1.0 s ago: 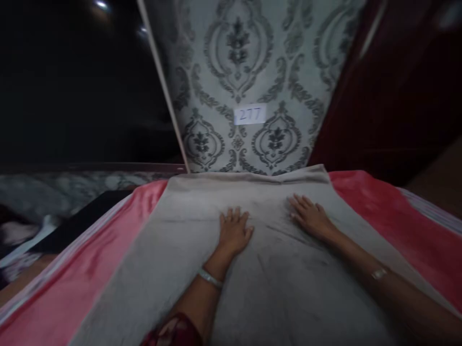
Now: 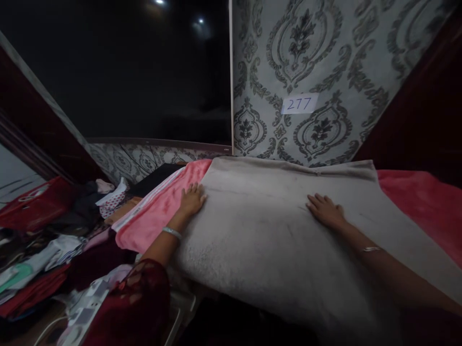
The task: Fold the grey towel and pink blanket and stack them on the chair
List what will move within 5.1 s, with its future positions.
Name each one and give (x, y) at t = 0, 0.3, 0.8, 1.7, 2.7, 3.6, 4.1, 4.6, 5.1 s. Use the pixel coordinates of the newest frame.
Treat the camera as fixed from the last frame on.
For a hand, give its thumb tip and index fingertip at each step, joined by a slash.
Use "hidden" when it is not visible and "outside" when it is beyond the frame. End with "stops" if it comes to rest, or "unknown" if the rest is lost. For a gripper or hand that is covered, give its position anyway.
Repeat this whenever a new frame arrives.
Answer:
left hand: (205, 194)/(202, 185) (217, 198)/(215, 189) (216, 197)/(215, 188) (228, 216)/(228, 203) (202, 231)/(200, 216) (192, 239)/(184, 224) (190, 243)/(185, 228) (196, 232)/(194, 219) (194, 233)/(194, 219)
right hand: (304, 201)/(302, 194) (228, 203)/(226, 192) (335, 210)/(335, 202) (308, 237)/(306, 220) (215, 262)/(215, 237) (221, 250)/(211, 232) (255, 200)/(254, 192) (207, 209)/(202, 200) (204, 208)/(199, 197)

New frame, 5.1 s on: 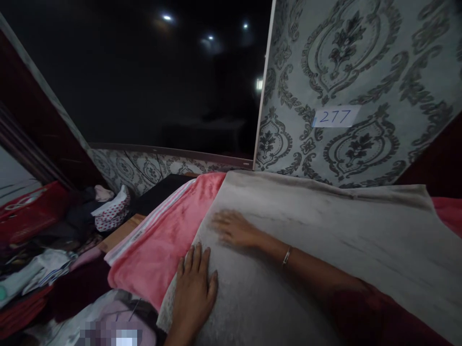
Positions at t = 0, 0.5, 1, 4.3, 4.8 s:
grey towel: (310, 250) (310, 250) (310, 250) hidden (353, 267)
right hand: (221, 235)/(214, 220) (239, 195)/(236, 187) (292, 200)/(290, 192) unknown

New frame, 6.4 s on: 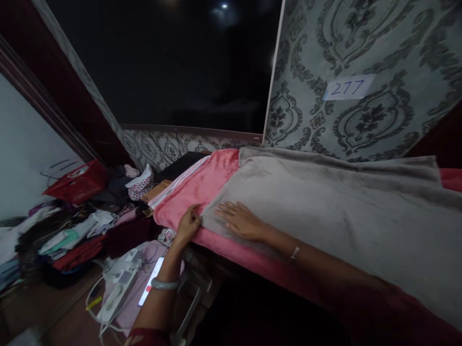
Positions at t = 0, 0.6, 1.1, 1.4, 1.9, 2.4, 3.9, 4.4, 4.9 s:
grey towel: (321, 211) (302, 202) (294, 197) (294, 200) (290, 196) (281, 190) (343, 206) stops
left hand: (201, 217)/(201, 205) (201, 216)/(202, 207) (202, 217)/(206, 216) (202, 216)/(206, 216) (202, 215)/(206, 217) (200, 216)/(202, 214) (245, 211)/(243, 199) (266, 209)/(263, 196) (268, 210)/(266, 198)
right hand: (225, 226)/(213, 213) (239, 177)/(231, 172) (242, 169)/(245, 170) (251, 178)/(250, 178) (246, 162)/(243, 160) (212, 215)/(203, 204) (274, 222)/(268, 206) (314, 244)/(304, 222) (437, 261)/(434, 237)

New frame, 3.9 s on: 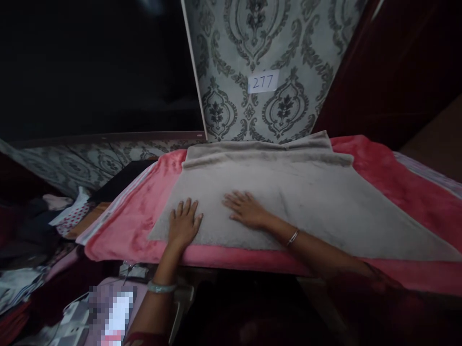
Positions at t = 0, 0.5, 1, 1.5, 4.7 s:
left hand: (201, 215)/(198, 202) (219, 207)/(216, 195) (222, 207)/(220, 195) (222, 207)/(219, 194) (205, 180)/(199, 173)
right hand: (229, 217)/(222, 203) (262, 225)/(253, 208) (336, 208)/(332, 192) (393, 211)/(395, 203) (331, 189)/(330, 178)

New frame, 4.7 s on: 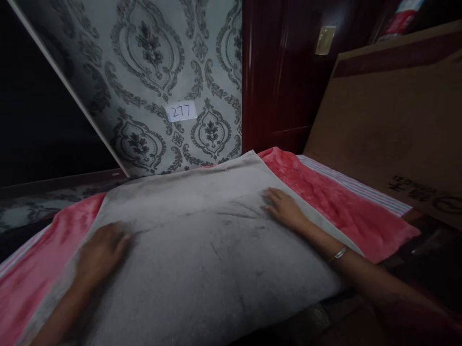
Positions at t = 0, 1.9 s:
left hand: (128, 238)/(122, 229) (140, 213)/(134, 206)
right hand: (265, 206)/(263, 195) (257, 175)/(261, 172)

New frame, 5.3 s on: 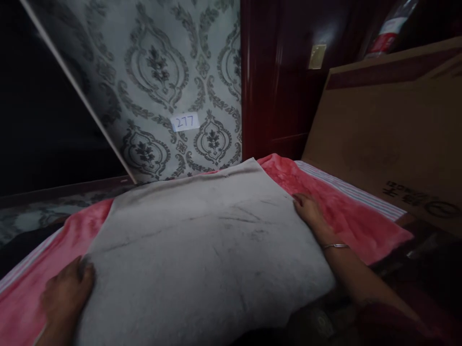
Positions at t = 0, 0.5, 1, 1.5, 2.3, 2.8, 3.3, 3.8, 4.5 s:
grey towel: (202, 240) (202, 240) (202, 240) (210, 242) (198, 243) (196, 252) (199, 247) (194, 244) (192, 258)
right hand: (292, 200)/(290, 195) (267, 196)/(263, 194) (253, 207)/(253, 203) (251, 207)/(251, 203) (248, 208)/(246, 199) (246, 209)/(243, 205) (253, 199)/(250, 201) (250, 206)/(249, 207) (258, 200)/(258, 201)

